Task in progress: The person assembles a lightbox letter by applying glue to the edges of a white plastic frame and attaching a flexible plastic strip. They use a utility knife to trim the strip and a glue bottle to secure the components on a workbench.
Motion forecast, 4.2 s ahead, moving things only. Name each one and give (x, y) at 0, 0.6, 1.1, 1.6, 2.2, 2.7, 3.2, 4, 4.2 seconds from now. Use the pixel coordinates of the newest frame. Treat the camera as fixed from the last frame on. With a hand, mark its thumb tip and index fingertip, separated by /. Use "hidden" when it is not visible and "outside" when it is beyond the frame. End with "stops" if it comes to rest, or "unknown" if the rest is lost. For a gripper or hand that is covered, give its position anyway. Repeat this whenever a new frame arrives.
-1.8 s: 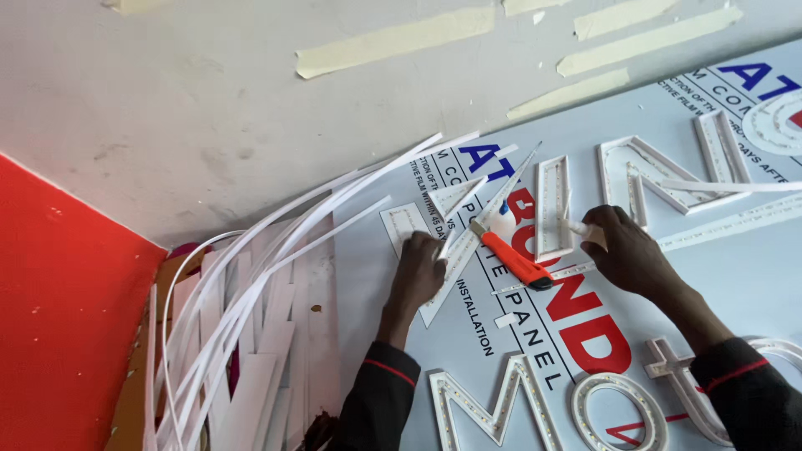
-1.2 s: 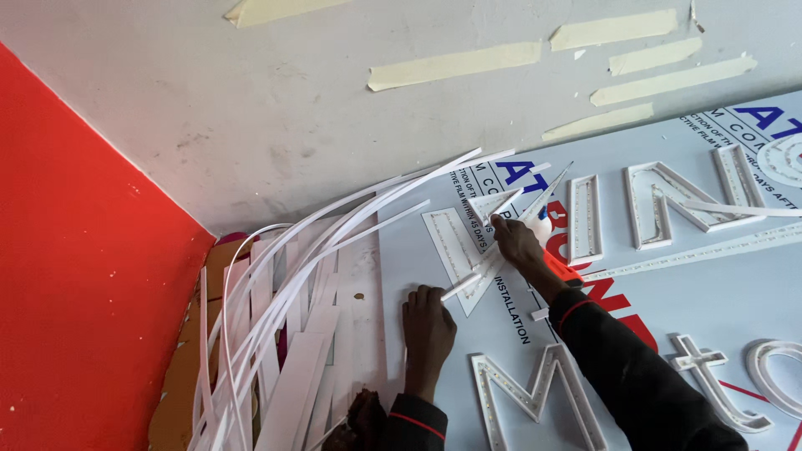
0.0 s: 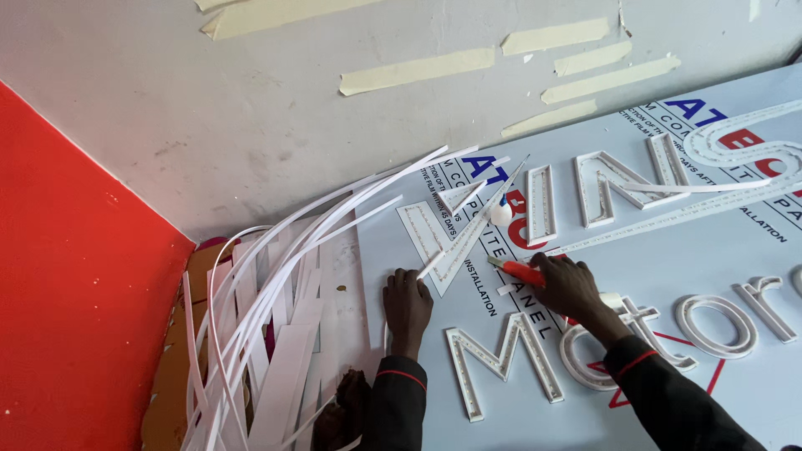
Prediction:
orange utility knife: (523, 272) (542, 289) (548, 298) (566, 297) stops
long flexible white plastic strip: (388, 319) (385, 324) (387, 323) (378, 308) (374, 296) stops
white adhesive tube: (606, 301) (593, 304) (582, 307) (603, 306) stops
left hand: (418, 281)/(418, 278) (418, 281)/(417, 279) (416, 277)/(411, 277) (396, 268)/(389, 270) (391, 256)/(386, 256) stops
right hand: (531, 285)/(530, 264) (563, 299)/(555, 282) (568, 292)/(561, 290) (528, 173)/(525, 160) (536, 165)/(524, 170) (529, 167)/(521, 169) stops

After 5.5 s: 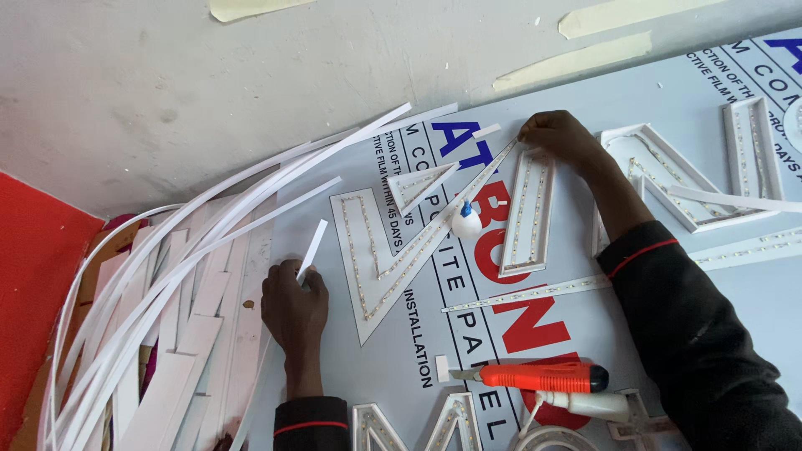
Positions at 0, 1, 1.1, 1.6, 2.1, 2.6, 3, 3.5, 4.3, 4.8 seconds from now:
white glue bottle with blue nozzle: (466, 222) (466, 222) (466, 222) (466, 222) (466, 222) (468, 222) (470, 220) (545, 121) (585, 90) (579, 93)
long flexible white plastic strip: (271, 336) (273, 332) (272, 331) (273, 332) (272, 335) (272, 339) (277, 336) (323, 311) (369, 286) (367, 287)
left hand: (306, 272)/(302, 268) (307, 271)/(303, 265) (305, 271)/(303, 265) (308, 271)/(303, 266) (309, 270)/(305, 265) (317, 269)/(314, 265) (323, 266)/(322, 265) (394, 245)/(394, 243) (492, 162)/(494, 154) (494, 168)/(499, 150)
right hand: (520, 139)/(517, 138) (515, 145)/(516, 147) (512, 145)/(514, 148) (518, 156)/(514, 156) (521, 144)/(523, 131) (497, 238)/(470, 219) (479, 229)/(458, 217) (526, 121)/(528, 131) (575, 83)/(566, 92) (569, 86)/(561, 95)

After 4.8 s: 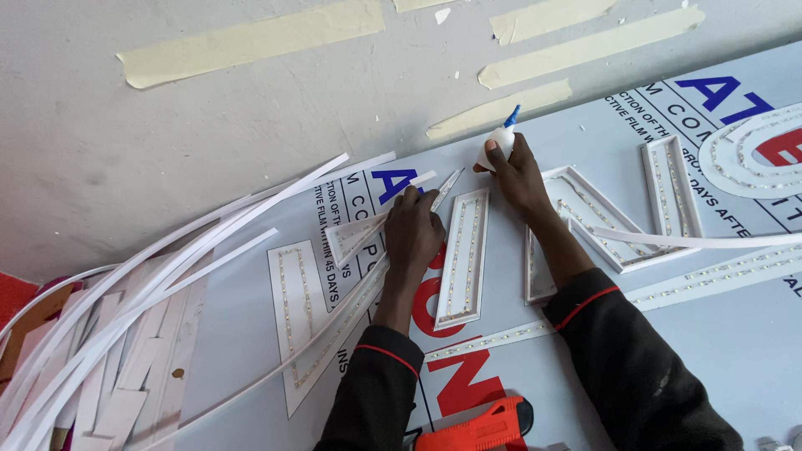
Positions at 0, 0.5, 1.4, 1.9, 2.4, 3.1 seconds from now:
white glue bottle with blue nozzle: (501, 142) (500, 142) (503, 140) (488, 146) (464, 165) (462, 167)
left hand: (432, 215)/(437, 197) (431, 215)/(436, 196) (429, 213)/(436, 196) (411, 202)/(418, 186) (402, 196)/(408, 180) (400, 194)/(407, 178)
right hand: (489, 136)/(489, 143) (488, 136)/(488, 142) (483, 137)/(490, 127) (472, 140)/(480, 149) (434, 165)/(449, 167) (439, 168)/(451, 169)

